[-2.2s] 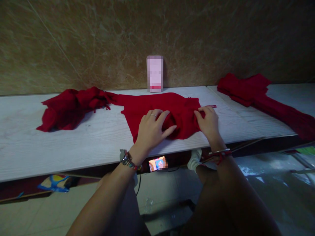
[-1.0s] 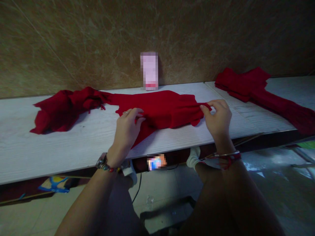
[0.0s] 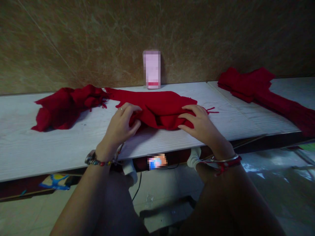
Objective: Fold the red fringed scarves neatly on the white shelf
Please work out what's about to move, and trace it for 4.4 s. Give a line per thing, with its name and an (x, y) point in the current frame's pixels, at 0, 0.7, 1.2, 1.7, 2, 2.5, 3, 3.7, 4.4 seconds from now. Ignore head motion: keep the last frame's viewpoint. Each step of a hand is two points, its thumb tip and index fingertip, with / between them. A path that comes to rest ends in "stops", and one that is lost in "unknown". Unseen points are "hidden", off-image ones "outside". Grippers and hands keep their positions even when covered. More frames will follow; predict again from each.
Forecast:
red fringed scarf: (157, 109) (158, 110) (157, 113) (159, 113) (159, 114) (156, 112) (152, 113) (153, 109) (155, 112)
left hand: (137, 119)/(141, 111) (117, 101)/(111, 96) (139, 121)/(149, 114) (152, 128)/(154, 118) (149, 120)/(153, 117) (134, 111)/(139, 108) (137, 117)/(140, 108) (158, 133)/(162, 126) (131, 107)/(136, 106)
right hand: (179, 124)/(176, 120) (214, 99)/(210, 100) (194, 113)/(188, 112) (187, 124)/(182, 115) (191, 116)/(189, 118) (192, 110)/(192, 110) (178, 126)/(173, 117) (188, 112)/(184, 114) (193, 107)/(192, 109)

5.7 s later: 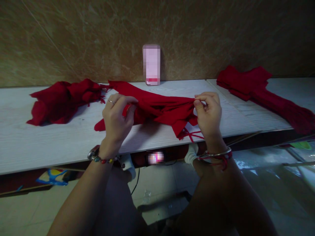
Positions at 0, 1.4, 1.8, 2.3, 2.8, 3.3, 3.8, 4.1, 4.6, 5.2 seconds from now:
left hand: (134, 103)/(139, 103) (131, 104)/(134, 104) (143, 116)/(150, 114) (143, 115)/(146, 104) (138, 113)/(140, 95) (122, 109)/(126, 97) (150, 118)/(151, 109) (148, 118)/(151, 111) (146, 113)/(148, 103) (139, 109)/(141, 108)
right hand: (194, 99)/(190, 103) (195, 102)/(193, 104) (185, 111)/(174, 110) (178, 113)/(174, 110) (184, 107)/(182, 110) (187, 107)/(185, 110) (188, 107)/(186, 108) (188, 106)/(186, 108) (190, 105)/(189, 107) (182, 115)/(180, 113)

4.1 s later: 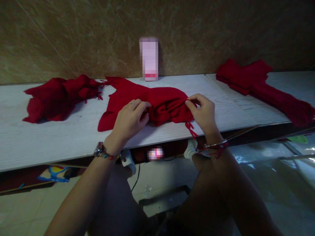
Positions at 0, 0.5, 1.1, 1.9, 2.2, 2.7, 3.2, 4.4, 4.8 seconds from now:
red fringed scarf: (153, 103) (153, 103) (151, 104) (153, 101) (155, 100) (156, 100) (154, 93) (154, 98) (156, 97)
left hand: (147, 113)/(150, 107) (144, 108)/(145, 99) (137, 104)/(139, 103) (138, 94)/(139, 92) (146, 105)/(152, 105) (152, 105)/(153, 108) (115, 87)/(118, 84) (143, 105)/(144, 102) (153, 108)/(150, 105)
right hand: (186, 101)/(185, 103) (188, 100)/(187, 102) (181, 110)/(179, 108) (180, 93)/(176, 90) (171, 104)/(164, 102) (175, 114)/(170, 111) (201, 91)/(201, 90) (190, 94)/(189, 95) (191, 91)/(189, 94)

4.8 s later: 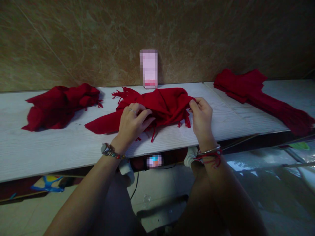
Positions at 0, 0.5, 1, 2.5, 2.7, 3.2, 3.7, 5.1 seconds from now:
red fringed scarf: (155, 106) (156, 106) (151, 107) (150, 107) (150, 108) (151, 105) (155, 110) (154, 116)
left hand: (152, 116)/(150, 113) (151, 111)/(150, 114) (110, 103)/(107, 104) (129, 116)/(133, 111) (128, 116)/(132, 111) (107, 105)/(108, 102) (123, 109)/(128, 108) (122, 104)/(124, 107)
right hand: (190, 100)/(188, 103) (189, 100)/(188, 104) (193, 108)/(192, 107) (169, 118)/(167, 120) (167, 124)/(167, 122) (190, 106)/(190, 109) (179, 121)/(169, 117) (182, 109)/(176, 108)

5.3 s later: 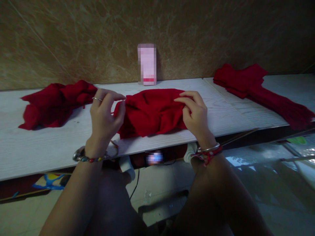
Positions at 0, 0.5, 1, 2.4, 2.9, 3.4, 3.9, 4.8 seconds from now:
red fringed scarf: (153, 113) (155, 113) (154, 108) (158, 112) (155, 118) (161, 118) (154, 109) (148, 108)
left hand: (122, 103)/(126, 101) (138, 111)/(142, 114) (122, 100)/(126, 102) (132, 109)/(134, 109) (119, 103)/(121, 103) (148, 123)/(145, 102) (123, 111)/(122, 98) (124, 112)/(121, 103)
right hand: (184, 107)/(170, 102) (172, 119)/(167, 111) (178, 117)/(169, 118) (182, 115)/(181, 110) (189, 101)/(187, 101) (182, 113)/(180, 100) (168, 119)/(164, 108) (160, 113)/(163, 101)

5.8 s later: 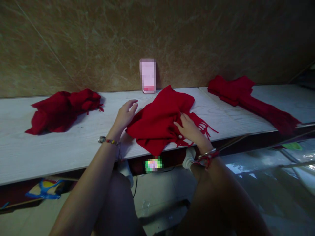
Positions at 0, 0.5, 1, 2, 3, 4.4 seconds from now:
red fringed scarf: (161, 120) (149, 123) (150, 121) (165, 122) (163, 122) (168, 116)
left hand: (136, 104)/(138, 101) (142, 106)/(144, 104) (130, 112)/(132, 107) (124, 114)/(128, 112) (145, 104)/(152, 102) (156, 96)/(150, 86)
right hand: (174, 122)/(175, 113) (158, 123)/(155, 115) (166, 123)/(165, 111) (186, 116)/(182, 108) (181, 125)/(176, 115) (187, 115)/(182, 111)

